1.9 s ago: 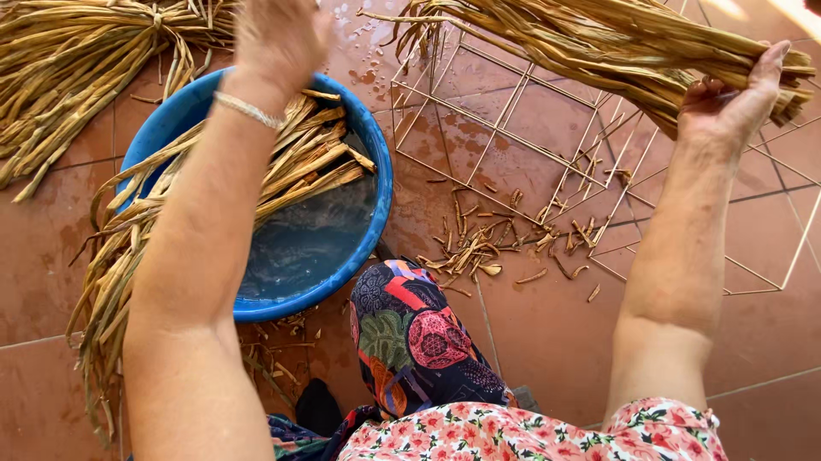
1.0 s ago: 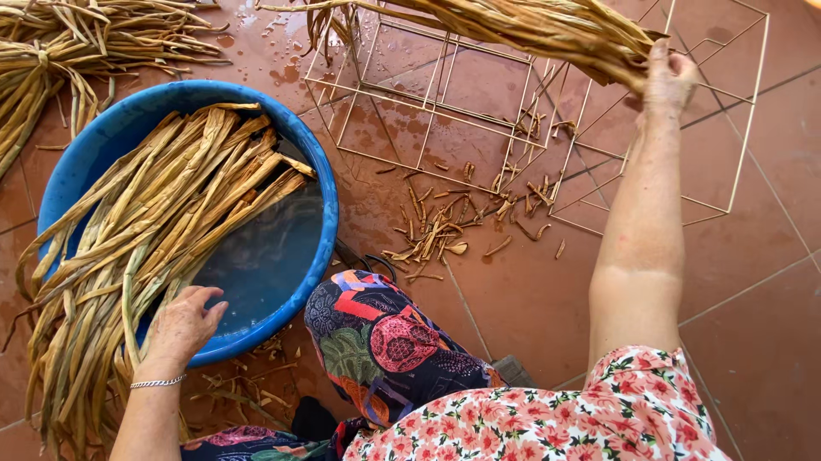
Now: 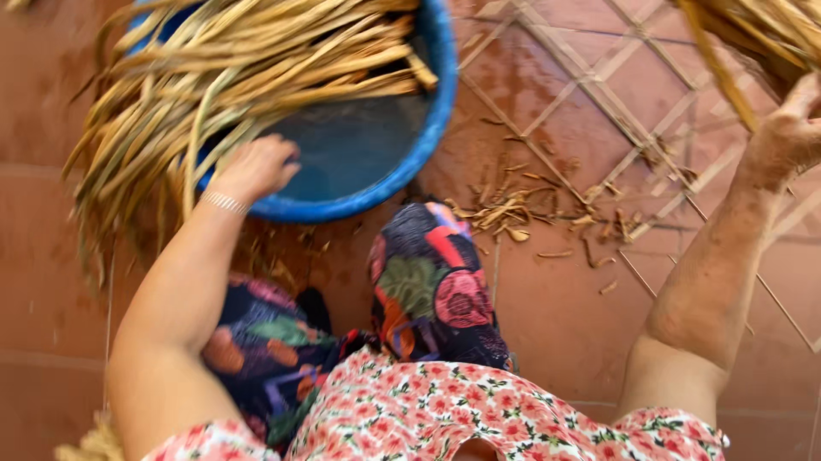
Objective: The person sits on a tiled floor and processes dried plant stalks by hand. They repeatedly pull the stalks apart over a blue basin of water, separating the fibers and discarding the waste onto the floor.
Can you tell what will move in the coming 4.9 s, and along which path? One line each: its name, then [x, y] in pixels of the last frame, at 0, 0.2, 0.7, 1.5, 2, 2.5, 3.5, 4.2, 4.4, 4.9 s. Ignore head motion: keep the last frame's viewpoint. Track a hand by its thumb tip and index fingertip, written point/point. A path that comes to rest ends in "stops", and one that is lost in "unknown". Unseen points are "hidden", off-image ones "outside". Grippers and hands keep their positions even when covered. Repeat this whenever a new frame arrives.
bundle of dried plant stalks: [763, 36] outside stops
small bunch of dried plant stalks: hidden hidden [354, 118] [309, 102] [305, 101] [410, 106] [393, 133] [350, 176] [341, 150] [356, 132]
left hand: [297, 170]/[294, 158] [312, 170]/[308, 157] [333, 172]/[328, 161] [347, 47]/[347, 36] [348, 40]/[352, 52] [392, 119]/[383, 125] [299, 166]/[304, 155] [339, 98]/[338, 96] [334, 78]/[333, 80] [334, 43]/[347, 46]
right hand: [793, 76]/[793, 64] [538, 65]/[538, 62] [404, 120]/[402, 112] [342, 9]/[341, 6] [336, 7]/[327, 23] outside [481, 6]/outside [370, 70]/[372, 75] [344, 40]/[345, 40] [335, 22]/[321, 30]

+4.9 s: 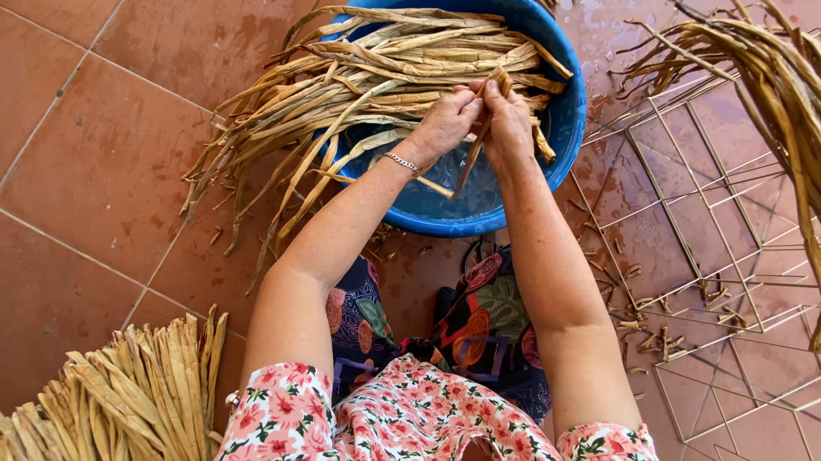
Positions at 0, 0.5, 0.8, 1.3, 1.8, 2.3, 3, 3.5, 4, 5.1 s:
small bunch of dried plant stalks: [464, 169] [504, 138] [507, 155] [529, 184] [551, 167] [543, 182] [516, 201] [511, 196] [506, 189] [470, 163]
left hand: [484, 94]/[489, 100] [490, 145]/[483, 153] [482, 167]/[471, 174] [429, 192]/[420, 206] [402, 191]/[404, 165] [457, 202]/[466, 199] [439, 149]/[441, 147] [438, 183]/[419, 177] [410, 98]/[412, 102] [480, 82]/[480, 87]
right hand: [492, 78]/[475, 80] [577, 69]/[565, 70] [636, 88]/[625, 87] [747, 156]/[732, 146] [693, 111]/[696, 108] [697, 118]/[690, 112] [573, 112]/[567, 122] [547, 103]/[537, 115] [537, 86]/[527, 97] [490, 63]/[471, 66]

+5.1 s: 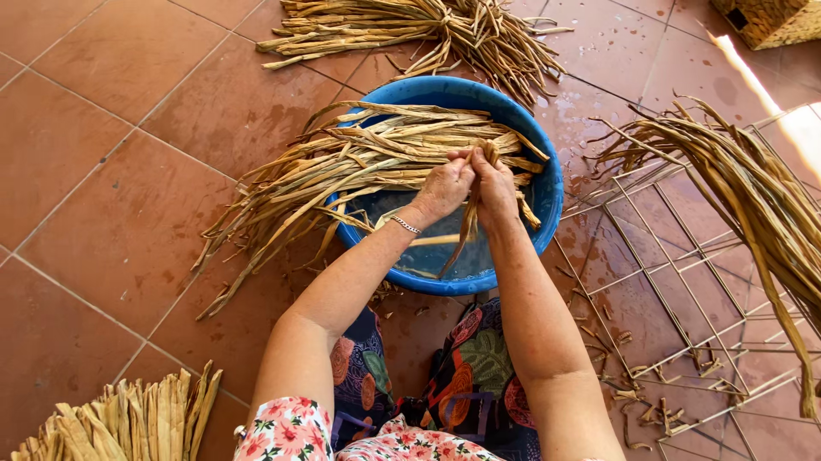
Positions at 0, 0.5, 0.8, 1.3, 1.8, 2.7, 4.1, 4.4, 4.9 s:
small bunch of dried plant stalks: [464, 230] [499, 214] [514, 225] [525, 248] [538, 253] [442, 265] [463, 212] [478, 202] [509, 222]
left hand: [472, 163]/[473, 167] [497, 211]/[488, 216] [495, 239]/[487, 239] [461, 255]/[456, 253] [435, 252]/[426, 253] [428, 247]/[426, 240] [472, 176]/[464, 181] [485, 190]/[476, 194] [484, 240]/[474, 243]
right hand: [480, 148]/[465, 150] [558, 150]/[554, 159] [616, 176]/[612, 183] [709, 231]/[696, 230] [725, 248]/[711, 250] [454, 225]/[460, 227] [479, 154]/[467, 158] [522, 150]/[511, 153] [636, 172]/[622, 179]

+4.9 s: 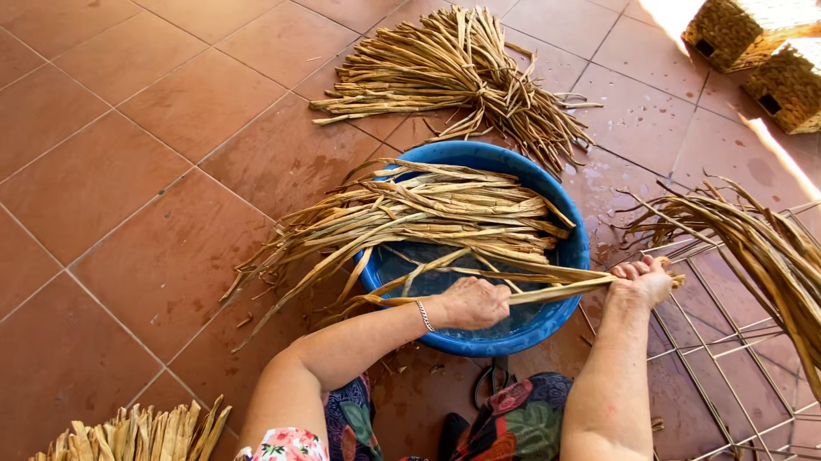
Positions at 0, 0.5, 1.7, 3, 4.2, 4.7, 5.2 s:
small bunch of dried plant stalks: [532, 284] [543, 296] [457, 303] [517, 278] [524, 318] [527, 334] [522, 310]
left hand: [505, 301]/[495, 302] [446, 293]/[445, 288] [452, 246]/[462, 236] [510, 277]/[501, 278] [420, 341]/[417, 321] [482, 262]/[489, 252] [500, 264]/[497, 260]
right hand: [666, 245]/[650, 251] [709, 279]/[692, 285] [504, 246]/[503, 251] [588, 218]/[578, 222] [568, 258]/[569, 256] [570, 258]/[575, 264] [562, 235]/[555, 233]

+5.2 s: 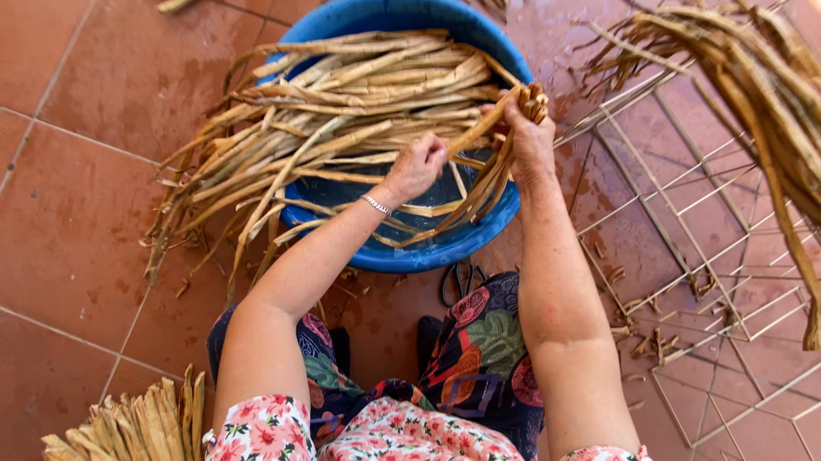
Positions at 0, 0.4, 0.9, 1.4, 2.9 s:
small bunch of dried plant stalks: [477, 199] [457, 177] [438, 177] [450, 173] [516, 194]
left hand: [446, 151]/[443, 147] [454, 113]/[456, 108] [440, 108]/[439, 109] [462, 129]/[459, 126] [407, 233]/[397, 235]
right hand: [510, 100]/[502, 98] [468, 93]/[452, 92] [447, 84]/[434, 90] [488, 73]/[486, 75] [682, 148]/[672, 147]

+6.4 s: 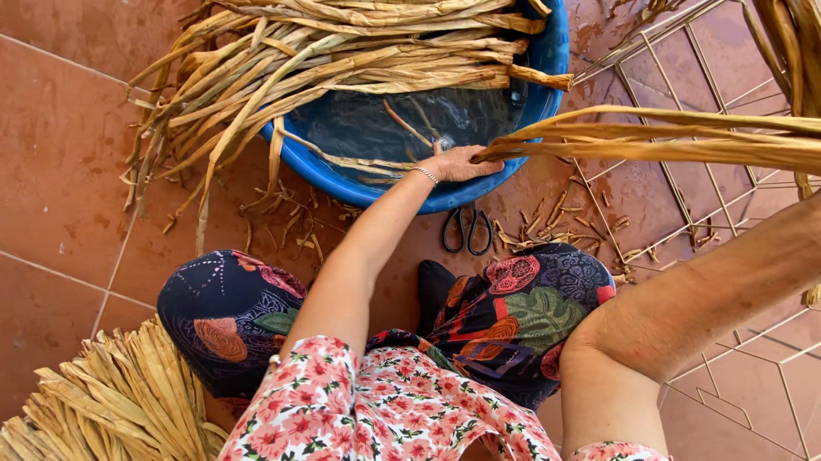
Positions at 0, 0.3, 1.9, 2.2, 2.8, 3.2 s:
small bunch of dried plant stalks: [654, 138] [654, 158] [815, 149] [802, 156] outside [764, 29]
left hand: [508, 170]/[497, 146] [449, 186]/[434, 173] [311, 130]/[317, 107] [317, 143]/[323, 121] [350, 154]/[352, 134] [370, 152]/[371, 135]
right hand: outside outside outside outside outside [512, 100]/[514, 80]

